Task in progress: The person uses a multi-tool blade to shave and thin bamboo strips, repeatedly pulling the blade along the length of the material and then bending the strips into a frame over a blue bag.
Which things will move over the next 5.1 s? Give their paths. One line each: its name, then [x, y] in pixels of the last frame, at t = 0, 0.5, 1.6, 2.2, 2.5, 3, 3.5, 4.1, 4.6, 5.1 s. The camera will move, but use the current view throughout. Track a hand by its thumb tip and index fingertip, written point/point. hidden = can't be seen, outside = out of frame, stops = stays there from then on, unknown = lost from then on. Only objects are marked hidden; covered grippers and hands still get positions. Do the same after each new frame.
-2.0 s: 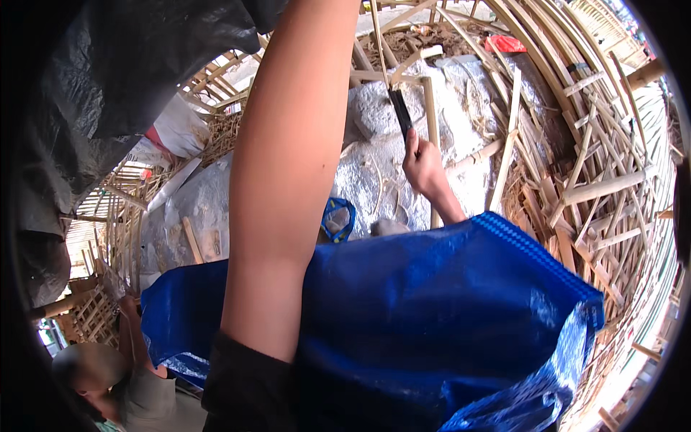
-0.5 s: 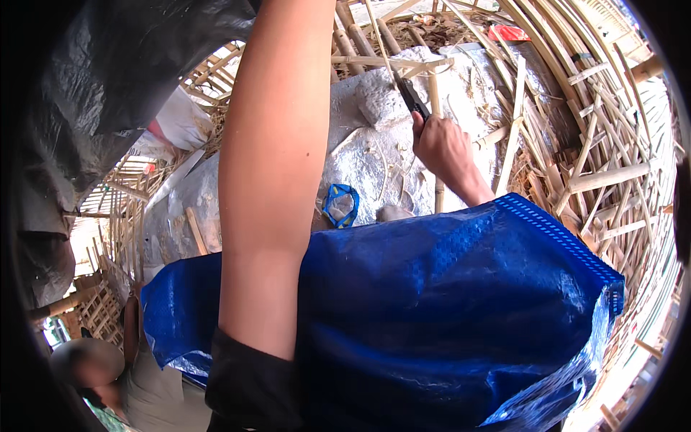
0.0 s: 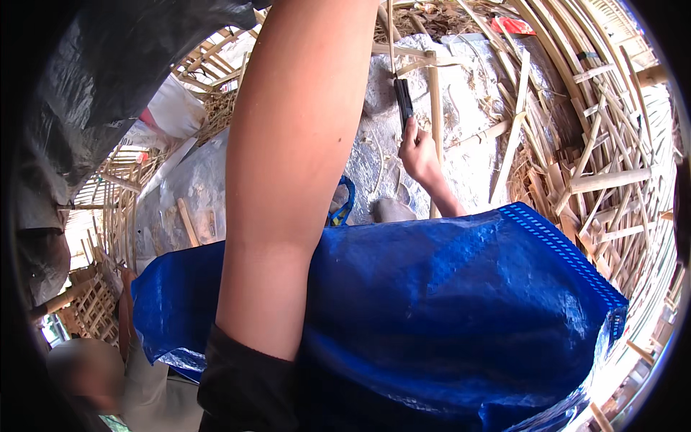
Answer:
black folding multi-tool knife: [404, 102] [406, 95] [388, 76] [397, 61] [469, 61] [452, 74] [350, 72] [365, 72] [391, 67] [425, 68]
pale tapered bamboo strip: hidden outside [282, 7] outside outside outside outside outside outside outside
right hand: [404, 120]/[407, 142] [409, 115]/[417, 137] [393, 115]/[409, 124] [396, 106]/[406, 115] [469, 83]/[457, 107] [454, 117]/[431, 144] [366, 135]/[385, 141] [386, 124]/[402, 143] [397, 114]/[417, 137] [443, 115]/[431, 151]

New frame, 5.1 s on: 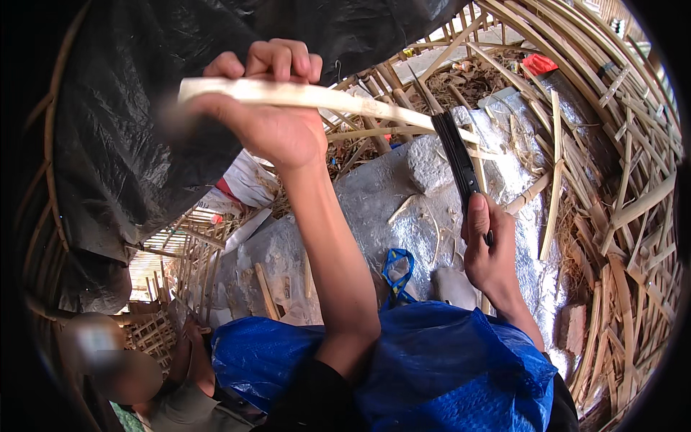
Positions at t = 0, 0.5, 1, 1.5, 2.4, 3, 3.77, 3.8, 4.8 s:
black folding multi-tool knife: [456, 157] [490, 126] [482, 119] [412, 119] [413, 125] [408, 131] [414, 150] [421, 149] [410, 150]
pale tapered bamboo strip: [340, 102] [336, 64] [342, 74] [364, 118] [339, 80] [349, 92] [325, 90] [323, 89] [321, 96]
left hand: [176, 125]/[248, 72] [191, 11]/outside outside outside unknown
right hand: [472, 197]/[469, 227] [524, 192]/[492, 218] [537, 162]/[499, 214] [445, 145]/[432, 199] [453, 169]/[443, 205] [430, 184]/[434, 211] [433, 171]/[439, 211] [439, 170]/[446, 211] [424, 180]/[434, 214]

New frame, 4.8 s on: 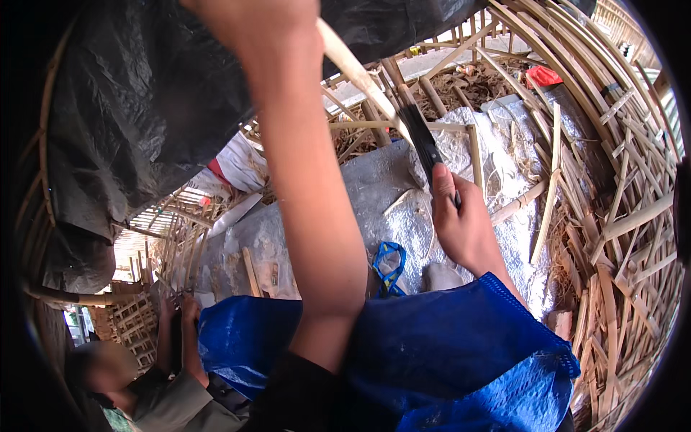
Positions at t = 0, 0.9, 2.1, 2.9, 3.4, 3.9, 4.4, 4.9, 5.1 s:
black folding multi-tool knife: [422, 140] [415, 152] [386, 198] [411, 195] [410, 193] [420, 187] [424, 188] [410, 185] [429, 181]
pale tapered bamboo strip: [351, 67] [317, 83] [305, 125] [295, 130] [299, 130] [303, 137] [296, 149] stops
right hand: [434, 172]/[440, 207] [426, 188]/[426, 220] [393, 237]/[398, 243] [412, 226]/[413, 235] [410, 226]/[414, 235] [424, 213]/[415, 238] [433, 208]/[422, 230] [414, 212]/[420, 225] [429, 204]/[432, 218]

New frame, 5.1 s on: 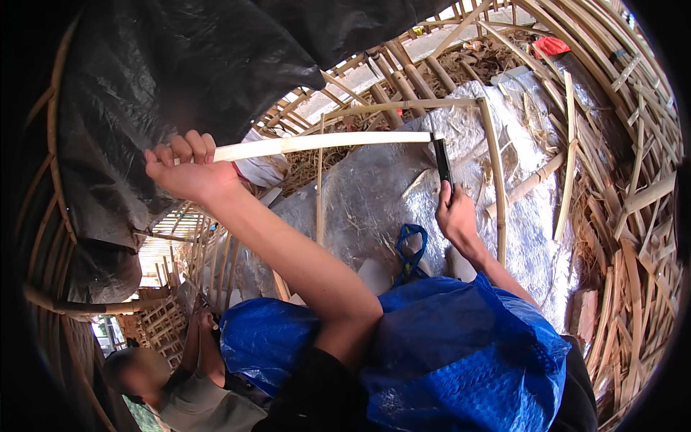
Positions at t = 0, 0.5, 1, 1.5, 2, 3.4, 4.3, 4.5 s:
black folding multi-tool knife: [442, 162] [443, 164] [441, 163] [405, 175] [406, 177] [446, 176] [335, 188] [349, 191]
pale tapered bamboo strip: [304, 141] [302, 141] [302, 144] [305, 147] [304, 139] [279, 146] stops
left hand: [147, 149]/[172, 163] [137, 156]/[166, 173] [131, 173]/[166, 183] [131, 178]/[167, 190] [113, 164]/[153, 180] [140, 165]/[171, 162] [130, 165]/[121, 161] [132, 168]/[123, 165]
right hand: [444, 184]/[449, 199] [446, 186]/[448, 205] [445, 184]/[447, 207] [418, 204]/[429, 214] [419, 211]/[429, 217] [436, 199]/[440, 211] [350, 242]/[362, 212] [365, 245]/[374, 217]

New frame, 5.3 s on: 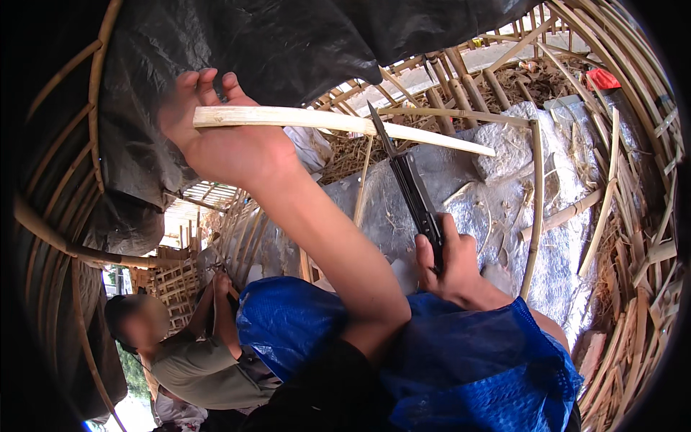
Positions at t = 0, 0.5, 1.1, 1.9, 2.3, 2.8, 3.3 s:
black folding multi-tool knife: [412, 192] [412, 192] [409, 191] [420, 186] [421, 187] [426, 189] [432, 186]
left hand: [175, 110]/[179, 92] [174, 105]/[179, 85] [180, 113]/[181, 95] [162, 117]/[167, 101] [155, 115]/[159, 111] [148, 117]/[153, 111] [159, 110]/[153, 102]
right hand: [417, 242]/[432, 221] [416, 243]/[429, 224] [420, 234]/[438, 214] [426, 242]/[439, 222] [431, 233]/[450, 209] [430, 236]/[444, 220] [440, 238]/[455, 214]

